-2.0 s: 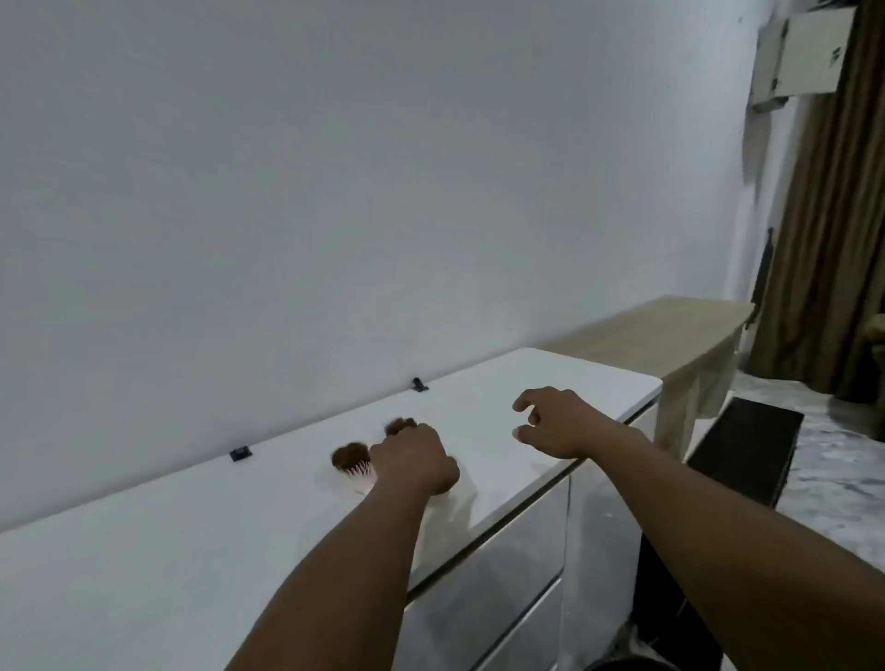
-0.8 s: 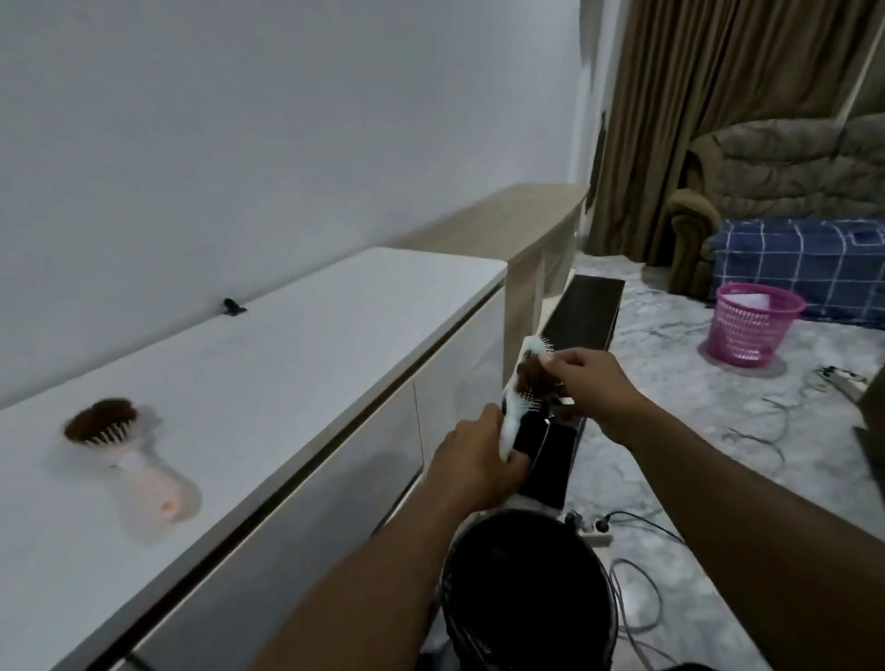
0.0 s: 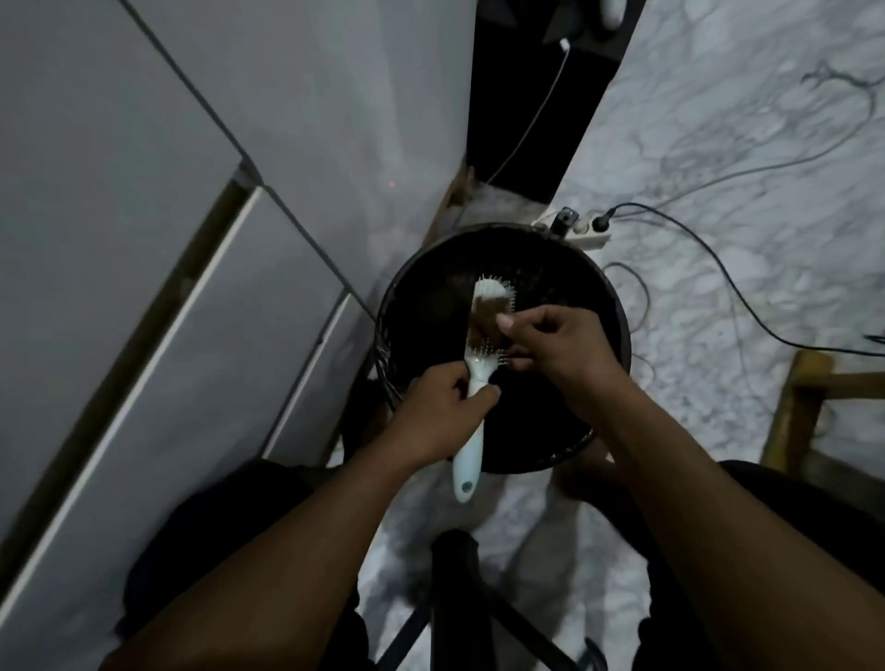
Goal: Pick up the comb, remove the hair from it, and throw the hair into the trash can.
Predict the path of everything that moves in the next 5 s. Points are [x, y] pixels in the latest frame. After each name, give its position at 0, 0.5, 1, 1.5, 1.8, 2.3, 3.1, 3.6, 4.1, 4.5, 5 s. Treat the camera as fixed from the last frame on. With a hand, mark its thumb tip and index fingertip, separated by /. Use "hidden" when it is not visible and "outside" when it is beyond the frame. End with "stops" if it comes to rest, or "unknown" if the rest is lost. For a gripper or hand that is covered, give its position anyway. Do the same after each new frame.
light blue hairbrush: [478, 385] [474, 376] [480, 369] [490, 369] [493, 372] [494, 372] [486, 372] [469, 355] [493, 366] [492, 365] [504, 381]
brown hair clump: [488, 320] [490, 319] [511, 313] [519, 309] [515, 309] [529, 306] [522, 295] [567, 299] hidden hidden hidden
left hand: [497, 389]/[488, 401] [490, 370]/[486, 380] [493, 368]/[481, 381] [503, 368]/[489, 378] [506, 372]/[492, 380] [508, 373]/[495, 382] [501, 366]/[488, 381] [482, 353]/[469, 367] [513, 367]/[496, 380] [513, 364]/[493, 382] [522, 388]/[504, 397]
right hand: [503, 325]/[505, 335] [514, 298]/[526, 297] [529, 291]/[524, 295] [534, 288]/[525, 297] [514, 291]/[515, 303] [524, 293]/[522, 305] [493, 311]/[502, 303] [542, 305]/[546, 303] [509, 287]/[499, 307] [540, 276]/[512, 297] [555, 281]/[549, 312]

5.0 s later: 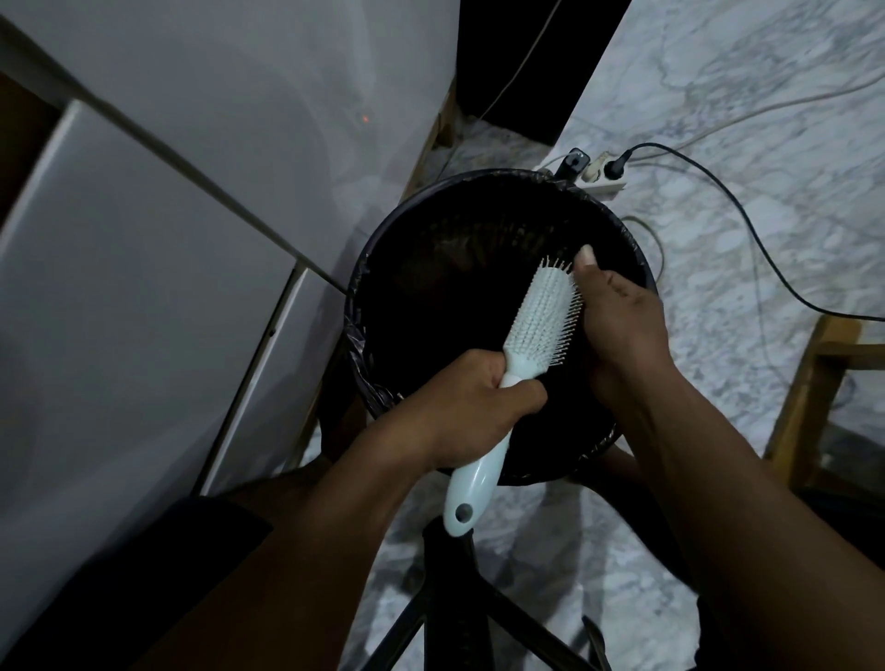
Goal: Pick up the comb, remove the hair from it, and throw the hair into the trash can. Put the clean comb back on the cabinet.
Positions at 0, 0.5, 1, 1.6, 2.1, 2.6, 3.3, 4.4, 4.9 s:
light blue hairbrush: [512, 387] [500, 384] [486, 374] [495, 371] [504, 390] [469, 386] hidden hidden hidden
left hand: [534, 394]/[513, 411] [527, 387]/[510, 405] [512, 370]/[499, 393] [517, 374]/[503, 393] [530, 394]/[515, 415] [496, 387]/[478, 402] unknown
right hand: [576, 249]/[567, 292] [515, 281]/[533, 275] [550, 249]/[519, 275] [556, 262]/[549, 292] [527, 271]/[531, 289] [581, 276]/[579, 278] unknown

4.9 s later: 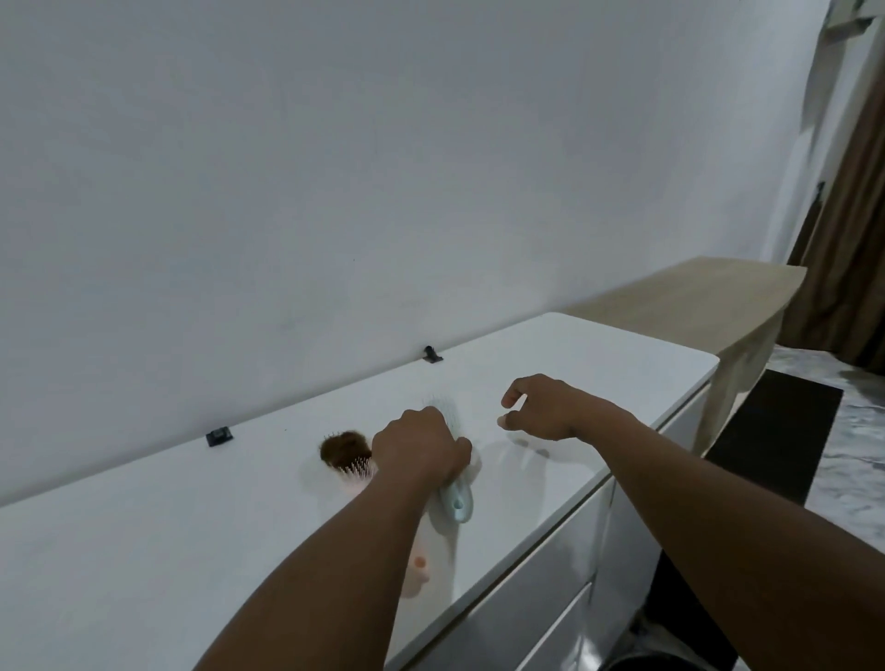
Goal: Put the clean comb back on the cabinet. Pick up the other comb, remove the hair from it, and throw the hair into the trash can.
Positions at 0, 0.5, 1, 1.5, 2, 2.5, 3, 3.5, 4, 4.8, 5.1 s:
pink hairbrush: [373, 491] [384, 510] [356, 480] [583, 408] [759, 571] outside outside outside outside outside outside
brown hair clump: [344, 448] [361, 442] [362, 417] [604, 313] [784, 494] outside outside outside outside outside outside
left hand: [458, 433]/[433, 429] [390, 477]/[354, 467] [371, 468]/[348, 489] [601, 392]/[589, 438] [794, 577]/[766, 604] outside outside outside outside outside outside
right hand: [497, 421]/[505, 407] [464, 427]/[470, 415] [443, 438]/[450, 425] [690, 297]/[684, 327] [814, 501]/[815, 519] outside outside outside outside outside outside

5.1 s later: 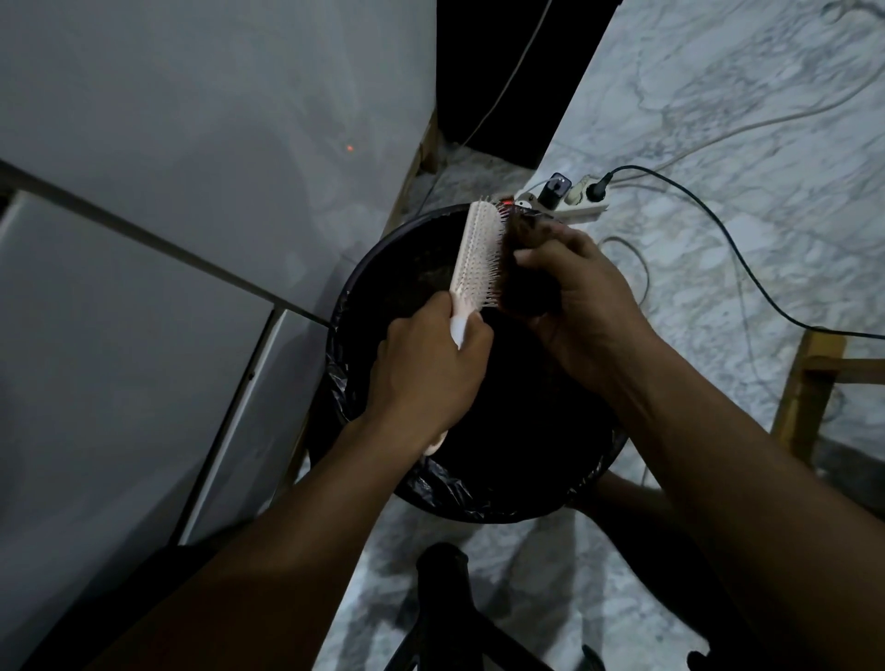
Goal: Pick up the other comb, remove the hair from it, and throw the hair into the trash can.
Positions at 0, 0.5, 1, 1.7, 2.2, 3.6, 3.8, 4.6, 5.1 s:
pink hairbrush: [460, 325] [465, 322] [437, 314] [491, 333] [478, 332] [487, 347] [482, 343] [464, 329] [472, 319]
brown hair clump: [528, 263] [565, 270] [560, 354] hidden hidden hidden hidden hidden hidden
left hand: [475, 310]/[453, 346] [485, 309]/[462, 344] [456, 299]/[431, 329] [507, 318]/[484, 357] [499, 321]/[477, 358] [508, 341]/[476, 371] [503, 335]/[478, 365] [484, 311]/[469, 352] [490, 300]/[489, 340]
right hand: [516, 256]/[516, 229] [537, 249]/[537, 251] [539, 288]/[540, 278] [523, 245]/[539, 233] [491, 279]/[516, 236] [544, 233]/[550, 257] [584, 216]/[564, 248] [537, 223]/[521, 283] [514, 249]/[506, 293]

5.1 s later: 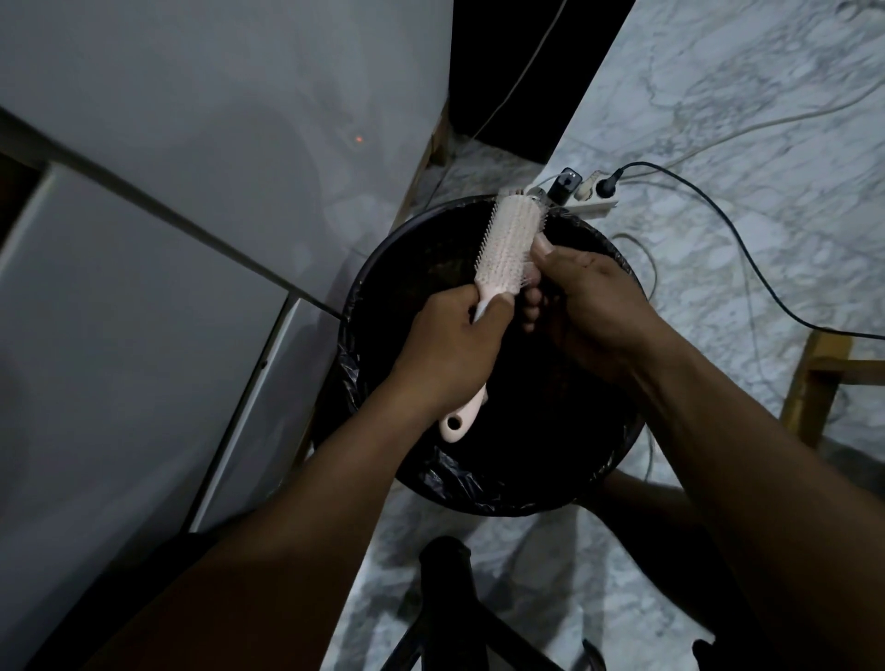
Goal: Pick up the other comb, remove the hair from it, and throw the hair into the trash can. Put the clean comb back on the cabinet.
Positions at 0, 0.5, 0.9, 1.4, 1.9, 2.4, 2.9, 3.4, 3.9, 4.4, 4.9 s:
pink hairbrush: [488, 311] [447, 369] [437, 395] [395, 375] [425, 379] [428, 361] [371, 404] hidden hidden hidden hidden
left hand: [507, 292]/[504, 332] [463, 353]/[442, 395] [463, 383]/[434, 401] [416, 362]/[394, 376] [445, 362]/[422, 397] [455, 344]/[425, 383] [418, 390]/[363, 450] unknown
right hand: [532, 241]/[523, 285] [536, 289]/[533, 309] [563, 239]/[549, 264] [632, 235]/[624, 248] [449, 304]/[482, 282] [490, 250]/[515, 293] [532, 357]/[547, 277] unknown

